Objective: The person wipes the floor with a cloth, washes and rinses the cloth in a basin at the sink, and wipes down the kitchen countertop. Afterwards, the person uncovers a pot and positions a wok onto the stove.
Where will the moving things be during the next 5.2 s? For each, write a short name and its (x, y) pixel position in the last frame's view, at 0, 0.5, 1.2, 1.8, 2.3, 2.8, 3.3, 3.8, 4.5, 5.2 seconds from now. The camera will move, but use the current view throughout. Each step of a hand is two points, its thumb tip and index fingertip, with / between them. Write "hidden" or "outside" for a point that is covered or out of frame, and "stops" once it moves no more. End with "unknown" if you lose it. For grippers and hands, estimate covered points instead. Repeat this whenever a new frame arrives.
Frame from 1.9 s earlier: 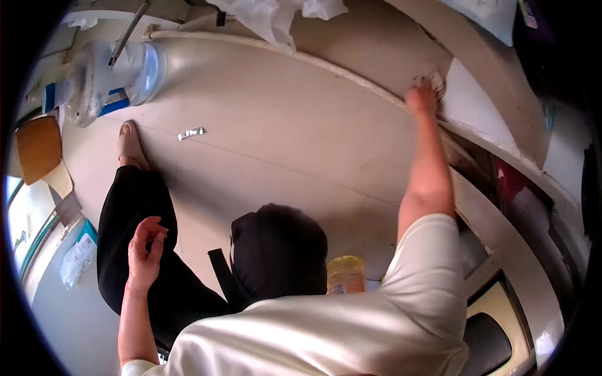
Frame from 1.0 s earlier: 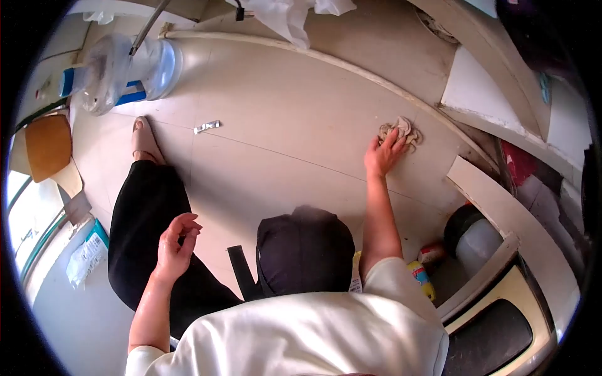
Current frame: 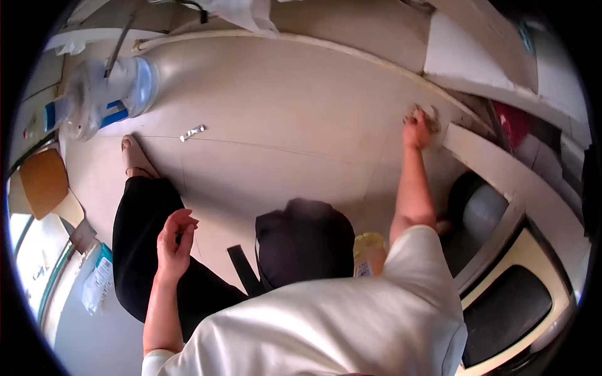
beige cleaning cloth: (423, 118) (419, 118) (442, 172) (445, 158) (456, 162) (406, 214) (411, 146) (318, 157) (65, 271) (82, 233)
small silver wrapper: (193, 133) (193, 133) (193, 133) (193, 133) (193, 133) (193, 133) (193, 133) (193, 133) (193, 133) (194, 111)
left hand: (191, 228)/(189, 214) (193, 248)/(193, 232) (219, 254)/(218, 237) (250, 247)/(252, 230) (239, 254)/(239, 235) (248, 245)/(251, 228) (230, 252)/(234, 236) (139, 243)/(134, 227) (74, 295)/(84, 280) (80, 236)/(83, 231)
right hand: (406, 111)/(409, 104) (409, 128)/(413, 116) (430, 168)/(441, 168) (436, 159)/(440, 153) (451, 159)/(456, 157) (397, 205)/(409, 209) (398, 146)/(405, 139) (322, 157)/(319, 147) (55, 277)/(62, 248) (193, 117)/(193, 110)

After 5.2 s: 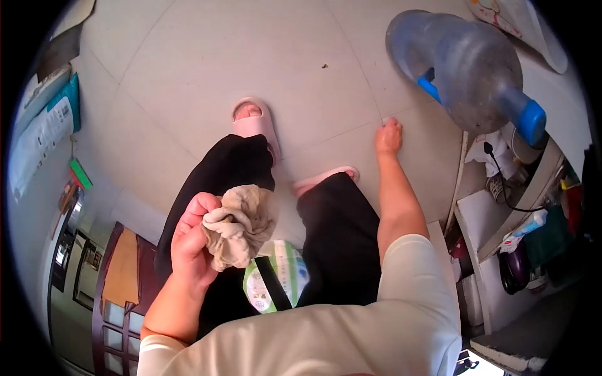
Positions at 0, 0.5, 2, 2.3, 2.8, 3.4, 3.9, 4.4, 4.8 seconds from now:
small silver wrapper: (386, 121) (320, 62) hidden hidden hidden hidden hidden hidden hidden
left hand: (209, 220)/(216, 205) (232, 220)/(233, 201) unknown
right hand: (382, 126)/(388, 122) (320, 67)/(323, 63) unknown

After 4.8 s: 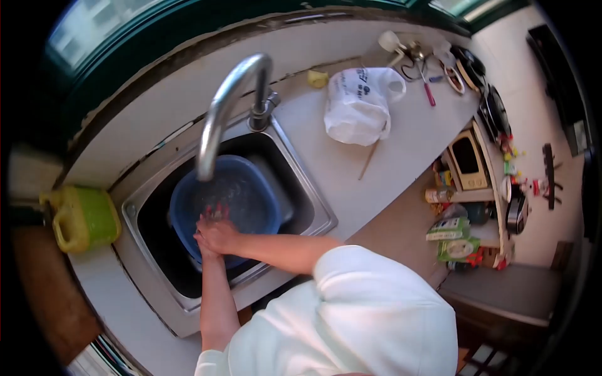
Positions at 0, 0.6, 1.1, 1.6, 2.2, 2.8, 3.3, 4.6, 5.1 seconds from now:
beige cleaning cloth: (214, 218) (205, 224) (209, 206) (211, 221) (211, 239) (213, 214) (202, 262) (233, 224) (211, 239)
left hand: (202, 219)/(210, 210) (193, 222)/(204, 217) (179, 225)/(190, 223) (207, 220)/(210, 213) (204, 225)/(210, 221) (170, 245)/(171, 245) (176, 254)/(184, 249) (189, 246)/(171, 241) (202, 222)/(210, 220)
right hand: (197, 234)/(202, 226) (210, 243)/(212, 239) (219, 188)/(222, 180) (203, 227)/(204, 222) (211, 249)/(215, 244) (215, 207)/(214, 202) (207, 269)/(205, 266) (226, 207)/(221, 200) (207, 250)/(212, 241)

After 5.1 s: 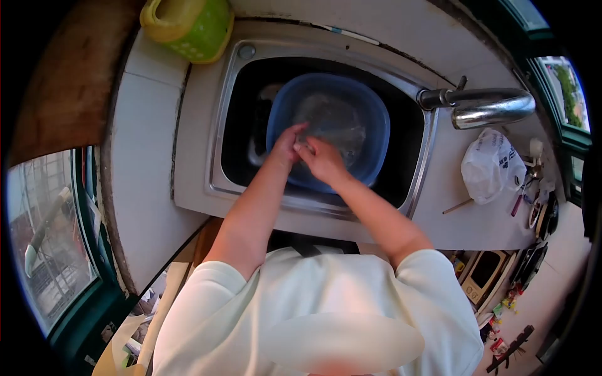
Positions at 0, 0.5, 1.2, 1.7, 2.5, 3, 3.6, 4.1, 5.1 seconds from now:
beige cleaning cloth: (302, 144) (319, 123) (332, 119) (308, 138) (305, 140) (323, 124) (310, 120) (302, 144) (305, 131)
left hand: (305, 123)/(309, 127) (290, 122)/(294, 129) (299, 118)/(298, 115) (310, 120)/(318, 122) (310, 123)/(319, 126) (310, 129)/(302, 131) (308, 130)/(312, 126) (302, 117)/(309, 123) (302, 122)/(312, 123)
right hand: (297, 151)/(305, 148) (339, 113)/(349, 104) (357, 111)/(358, 111) (299, 149)/(303, 144) (296, 146)/(301, 144) (348, 120)/(350, 111) (313, 106)/(317, 105) (296, 151)/(300, 147) (294, 142)/(300, 139)

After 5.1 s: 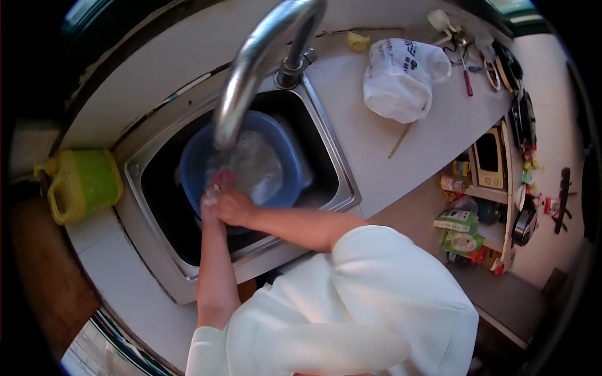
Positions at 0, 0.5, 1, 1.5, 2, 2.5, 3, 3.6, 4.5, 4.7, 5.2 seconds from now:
beige cleaning cloth: (215, 191) (225, 182) (254, 140) (200, 205) (233, 182) (288, 147) (219, 155) (270, 174) (305, 165) (303, 164) (316, 198)
blue plastic basin: (241, 171) (241, 171) (242, 171) (236, 169) (236, 176) (206, 172) (147, 201) (154, 208) (170, 223) (173, 225) (175, 231)
left hand: (210, 184)/(219, 177) (203, 210)/(191, 202) (206, 213)/(199, 207) (195, 211)/(196, 211) (200, 218)/(189, 201) (188, 233)/(183, 193) (142, 278)/(120, 261) (148, 284)/(125, 265) (161, 292)/(138, 273) (161, 290)/(138, 274) (152, 283)/(130, 265)
right hand: (209, 210)/(214, 202) (230, 185)/(227, 177) (276, 147)/(271, 142) (204, 224)/(203, 222) (241, 193)/(238, 185) (279, 166)/(282, 144) (216, 164)/(211, 156) (279, 180)/(272, 175) (307, 171)/(309, 164) (307, 166)/(306, 162) (330, 202)/(315, 199)

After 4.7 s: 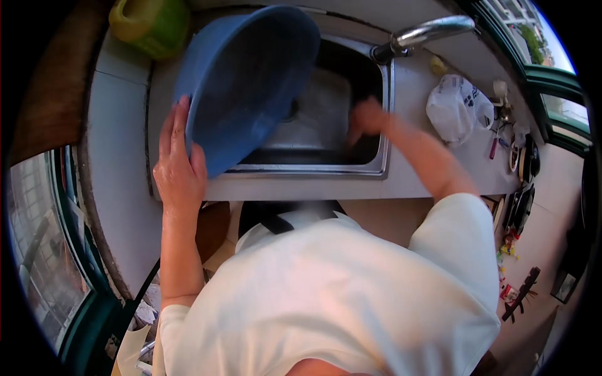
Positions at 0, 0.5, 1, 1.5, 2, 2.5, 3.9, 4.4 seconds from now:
beige cleaning cloth: (356, 124) (358, 154) (209, 157) (337, 144) (327, 120) (322, 112) (288, 107) (232, 94)
blue plastic basin: (247, 86) (253, 86) (206, 84) (259, 80) (301, 103) stops
left hand: (185, 140)/(181, 100) (186, 123)/(186, 81) (131, 120)/(119, 66) (197, 107)/(191, 76) (309, 100)/(316, 121) (319, 98)/(330, 103) (283, 112)/(284, 106) (200, 96)/(204, 88)
right hand: (359, 128)/(358, 125) (367, 164)/(357, 155) (207, 160)/(209, 147) (334, 134)/(332, 133) (328, 131)/(327, 104) (330, 85)/(316, 90) (304, 101)/(302, 95) (309, 113)/(308, 99)

